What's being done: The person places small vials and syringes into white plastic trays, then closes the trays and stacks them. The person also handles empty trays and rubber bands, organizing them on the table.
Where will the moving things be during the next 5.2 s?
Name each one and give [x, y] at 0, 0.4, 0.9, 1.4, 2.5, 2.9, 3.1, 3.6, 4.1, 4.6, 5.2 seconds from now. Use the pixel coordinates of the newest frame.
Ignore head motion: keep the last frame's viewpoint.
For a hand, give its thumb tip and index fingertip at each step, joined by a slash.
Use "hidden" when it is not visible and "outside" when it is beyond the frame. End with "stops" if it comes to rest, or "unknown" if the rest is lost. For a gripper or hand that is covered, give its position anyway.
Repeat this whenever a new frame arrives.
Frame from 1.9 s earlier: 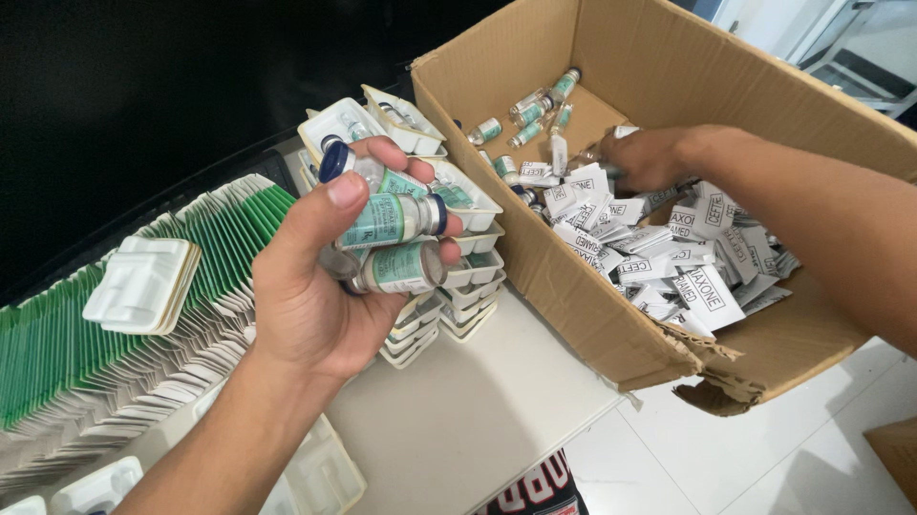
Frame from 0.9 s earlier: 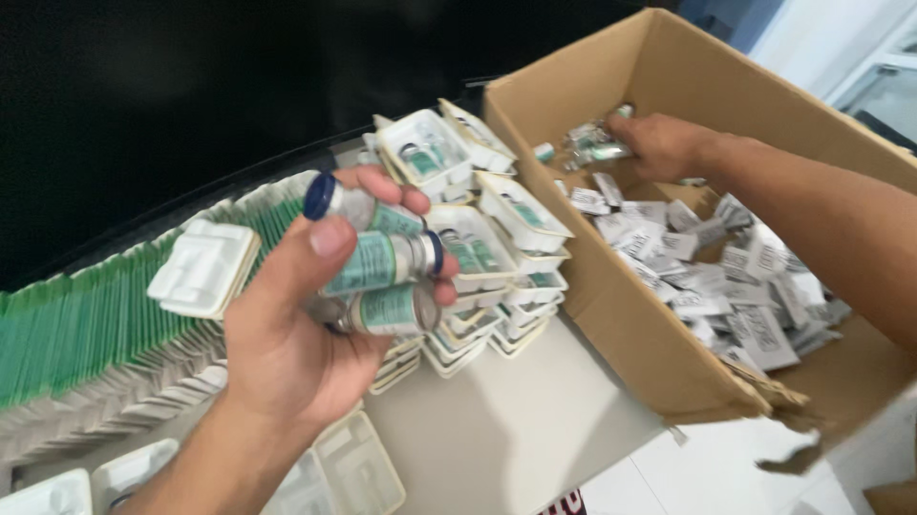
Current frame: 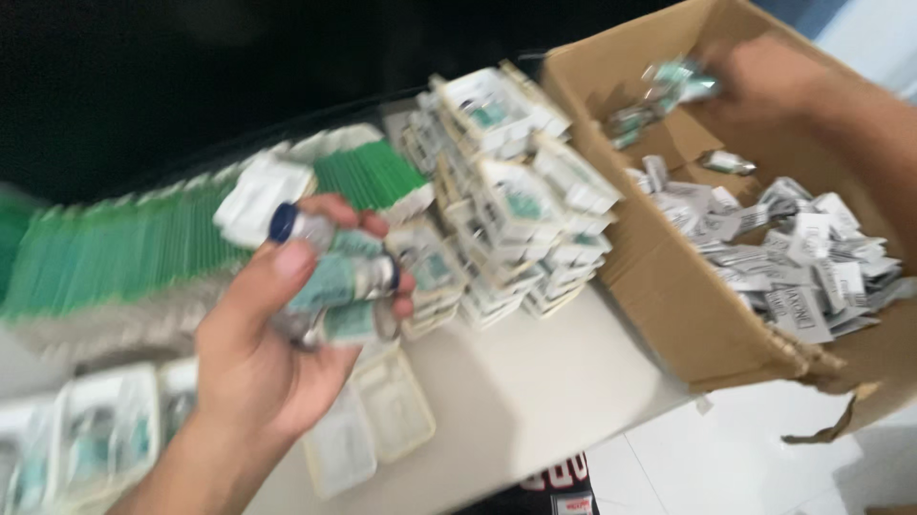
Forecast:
bunch of blue-capped glass vials: [337, 283] [215, 333] outside outside [208, 504] [214, 506] [216, 506] outside outside stops
bunch of teal-labelled glass ampoules: [676, 83] [480, 307] outside outside outside outside outside outside outside outside outside
left hand: [301, 241]/[349, 205] [138, 327]/[177, 302] outside outside outside/[173, 512] outside outside outside [222, 474]/[150, 431] [256, 403]/[272, 343] [260, 392]/[273, 351]

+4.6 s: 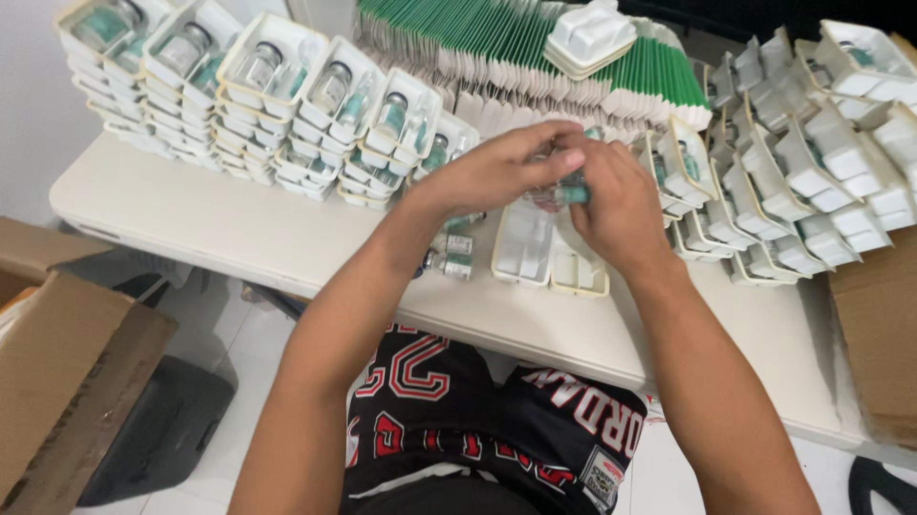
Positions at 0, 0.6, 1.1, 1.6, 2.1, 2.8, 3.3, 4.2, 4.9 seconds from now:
bunch of teal-labelled glass ampoules: [565, 179] [564, 173] [575, 160] [584, 161] [572, 149] [595, 135] [581, 125] [557, 109] [557, 102]
teal-labelled glass ampoule: hidden hidden hidden hidden [539, 155] [564, 167] [561, 177] [547, 196] [547, 196]
teal-labelled glass ampoule: hidden hidden hidden hidden [596, 165] [618, 142] [622, 163] [608, 193] [608, 193]
left hand: [581, 157]/[591, 129] [557, 160]/[578, 139] [559, 156]/[576, 139] [559, 161]/[589, 139] [573, 165]/[576, 149] [586, 149]/[562, 135] [585, 151]/[542, 151] [573, 143]/[555, 139] [563, 133]/[556, 128]
right hand: [577, 186]/[570, 145] [569, 187]/[581, 134] [578, 190]/[593, 126] [584, 184]/[599, 116] [593, 162]/[611, 121] [610, 149]/[631, 117] [603, 170]/[626, 120] [601, 185]/[608, 147] [592, 200]/[589, 188]

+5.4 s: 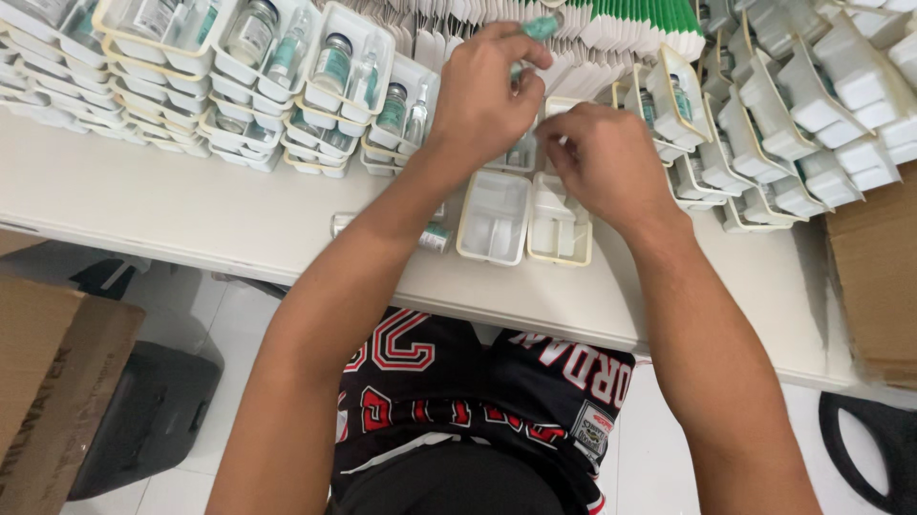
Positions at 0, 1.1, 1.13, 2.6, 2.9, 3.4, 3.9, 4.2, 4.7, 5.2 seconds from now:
bunch of teal-labelled glass ampoules: [536, 31] [590, 63] [588, 63] hidden hidden hidden hidden hidden hidden hidden
teal-labelled glass ampoule: hidden [559, 65] [559, 64] [510, 231] [508, 239] [508, 239] [512, 235] [510, 218] [511, 209] [511, 209]
teal-labelled glass ampoule: hidden [626, 56] [622, 59] [569, 223] [571, 227] [568, 232] [571, 224] [571, 224] [573, 228] [576, 231]
left hand: [526, 75]/[538, 61] [553, 82]/[579, 32] [555, 89]/[580, 40] [530, 239]/[527, 191] [549, 200]/[523, 183] [527, 202]/[512, 188] [503, 195]/[518, 167] [511, 173]/[520, 151] [523, 184]/[528, 153] [517, 208]/[528, 149]
right hand: [548, 145]/[543, 129] [624, 80]/[646, 19] [617, 84]/[636, 23] [566, 205]/[574, 181] [564, 211]/[579, 170] [564, 195]/[574, 183] [565, 188]/[561, 168] [576, 170]/[571, 155] [566, 211]/[566, 181] [563, 214]/[569, 164]

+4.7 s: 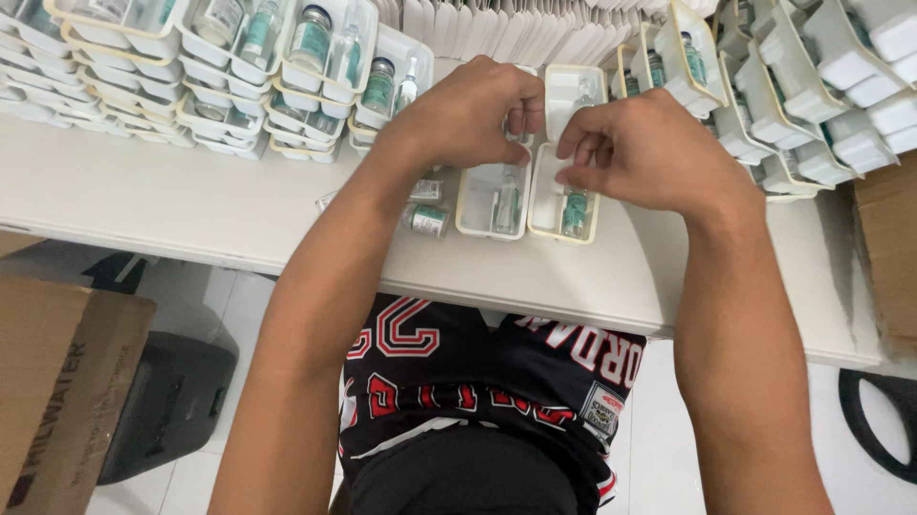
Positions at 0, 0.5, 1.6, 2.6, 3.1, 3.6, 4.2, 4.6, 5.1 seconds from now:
bunch of blue-capped glass vials: [427, 203] [427, 203] [427, 203] [427, 203] [427, 203] [427, 203] [376, 223] [376, 232] [373, 218]
white plastic tray: [493, 196] [493, 196] [494, 179] stops
left hand: [520, 165]/[525, 130] [514, 190]/[525, 126] [510, 136]/[510, 121] [514, 130]/[515, 119] [532, 110]/[528, 89] [380, 251]/[329, 180] [356, 240]/[352, 191] [352, 250]/[357, 199] [328, 210]/[327, 178]
right hand: [567, 192]/[566, 159] [563, 195]/[568, 140] [571, 153]/[568, 135] [579, 138]/[576, 129] [551, 133]/[554, 115] [436, 211]/[431, 171] [382, 257]/[375, 179] [370, 259]/[370, 177] [373, 282]/[364, 226]

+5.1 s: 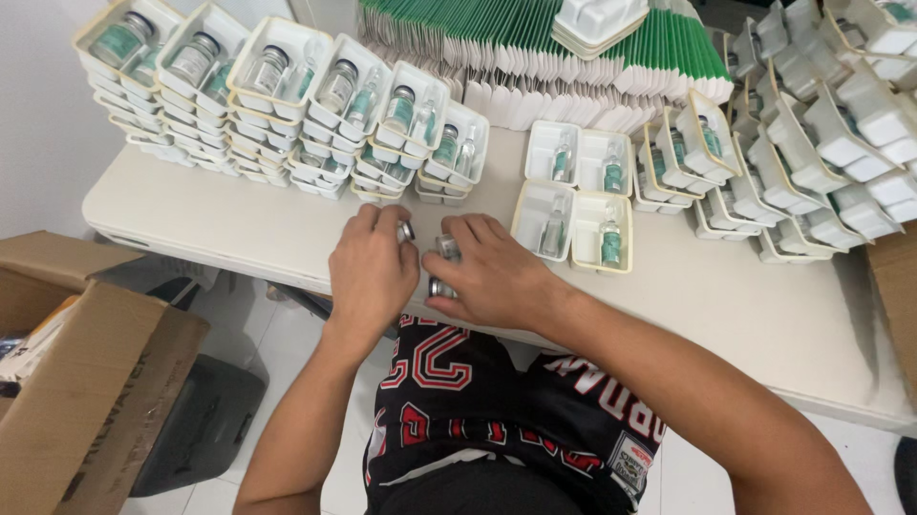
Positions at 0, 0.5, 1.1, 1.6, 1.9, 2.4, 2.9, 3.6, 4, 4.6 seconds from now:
bunch of blue-capped glass vials: [436, 255] [464, 285] [614, 94] [581, 109] [565, 114] [562, 108] [562, 114] [566, 122] [568, 128] [568, 117]
blue-capped glass vial: hidden hidden hidden [635, 108] [636, 92] [620, 144] [600, 170] stops
blue-capped glass vial: hidden hidden [596, 79] [540, 82] [541, 87] [557, 96] [559, 99] [567, 103] [572, 112] [560, 113]
left hand: [402, 245]/[404, 218] [438, 243]/[439, 231] [647, 100]/[627, 78] [577, 93]/[564, 80] [588, 98]/[567, 88] [586, 116]/[562, 86] [581, 130]/[559, 90] [579, 143]/[562, 96] [570, 150]/[563, 103] [612, 118]/[581, 115]
right hand: [434, 308]/[432, 259] [482, 349]/[463, 311] [590, 110]/[649, 54] [609, 146]/[618, 48] [623, 112]/[649, 74] [617, 137]/[635, 124] [607, 151]/[611, 141] [617, 146]/[605, 127] [619, 137]/[613, 121] [606, 185]/[602, 177]

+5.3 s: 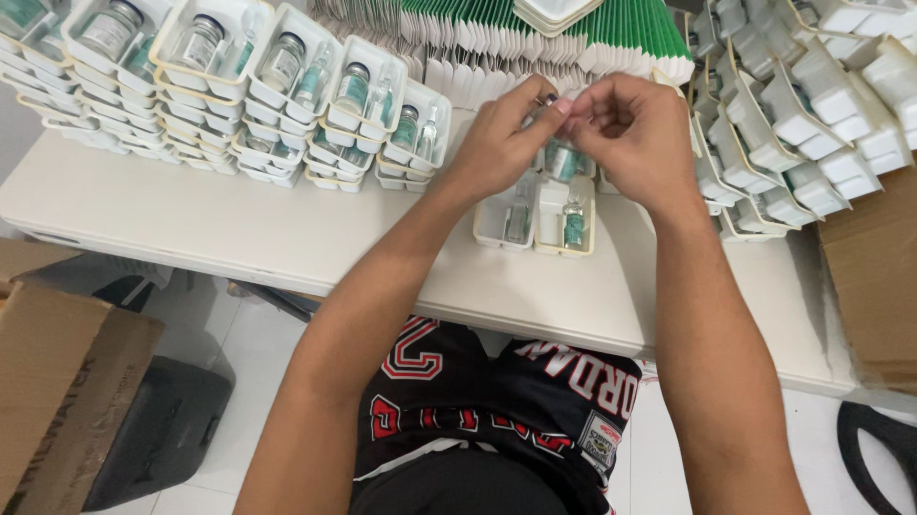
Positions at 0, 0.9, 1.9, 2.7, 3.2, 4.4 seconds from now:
blue-capped glass vial: [563, 157] [555, 231] stops
left hand: [564, 106]/[554, 116] [529, 202]/[519, 184] [539, 157]/[533, 139] [543, 195]/[520, 170] [556, 278]/[558, 176] [525, 166]/[526, 170]
right hand: [569, 123]/[573, 116] [547, 212]/[559, 201] [568, 160]/[555, 140] [560, 204]/[570, 189] [566, 208]/[577, 188] [554, 180]/[556, 173]

